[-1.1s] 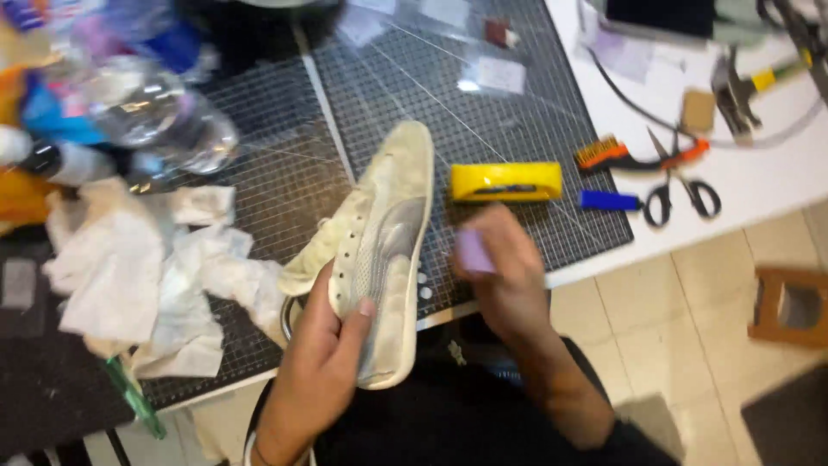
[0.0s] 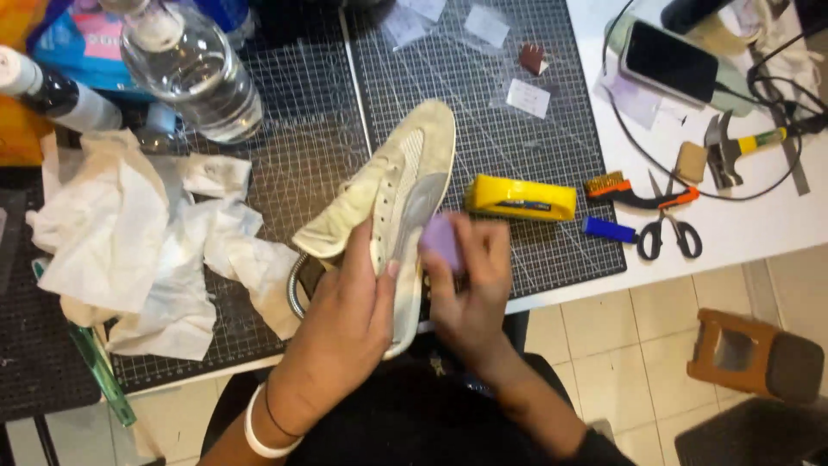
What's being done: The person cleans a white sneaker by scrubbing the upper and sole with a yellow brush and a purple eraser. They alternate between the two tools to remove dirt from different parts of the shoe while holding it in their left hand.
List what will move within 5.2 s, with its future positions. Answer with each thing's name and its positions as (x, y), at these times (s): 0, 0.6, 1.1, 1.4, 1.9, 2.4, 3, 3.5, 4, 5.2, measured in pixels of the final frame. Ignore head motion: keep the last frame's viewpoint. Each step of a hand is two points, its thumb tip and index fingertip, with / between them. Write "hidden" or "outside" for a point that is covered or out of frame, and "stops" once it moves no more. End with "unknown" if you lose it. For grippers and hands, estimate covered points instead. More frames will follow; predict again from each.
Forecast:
white sneaker: (395, 214) (412, 200) (427, 209) (429, 199) (424, 205) (421, 195) (422, 214) (424, 207) (443, 196) (413, 179)
purple eraser: (441, 241) (447, 221) (425, 314) (430, 300) (436, 284) (433, 318) (414, 331) (421, 318) (436, 240) (525, 168)
left hand: (396, 265)/(386, 208) (416, 280)/(411, 211) (429, 271)/(421, 207) (428, 269)/(422, 206) (422, 266)/(414, 201) (430, 272)/(415, 199) (445, 254)/(415, 188) (439, 249)/(421, 194) (453, 250)/(440, 194) (424, 220)/(427, 200)
right hand: (431, 260)/(445, 224) (444, 247)/(462, 215) (445, 312)/(463, 272) (448, 306)/(452, 269) (451, 301)/(454, 265) (450, 322)/(463, 282) (425, 330)/(439, 310) (438, 317)/(452, 275) (453, 272)/(459, 238) (550, 165)/(560, 132)

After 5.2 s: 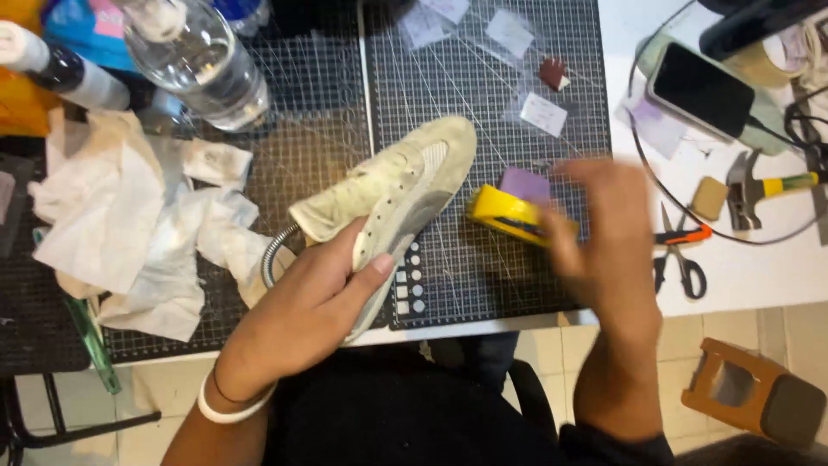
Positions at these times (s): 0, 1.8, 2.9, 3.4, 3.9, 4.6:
white sneaker: (392, 207) (330, 266) (403, 299) (459, 406) (421, 340) (567, 293)
yellow scrub brush: (520, 217) (360, 360) (552, 429) outside (592, 253) (661, 379)
left hand: (395, 253)/(407, 226) (322, 283)/(361, 256) (335, 386)/(355, 368) (440, 352)/(411, 395) (411, 269)/(395, 309) (654, 264)/(646, 291)
right hand: (538, 204)/(554, 170) (362, 401)/(363, 379) outside/(575, 440) outside (551, 289)/(578, 270) (728, 434)/(679, 380)

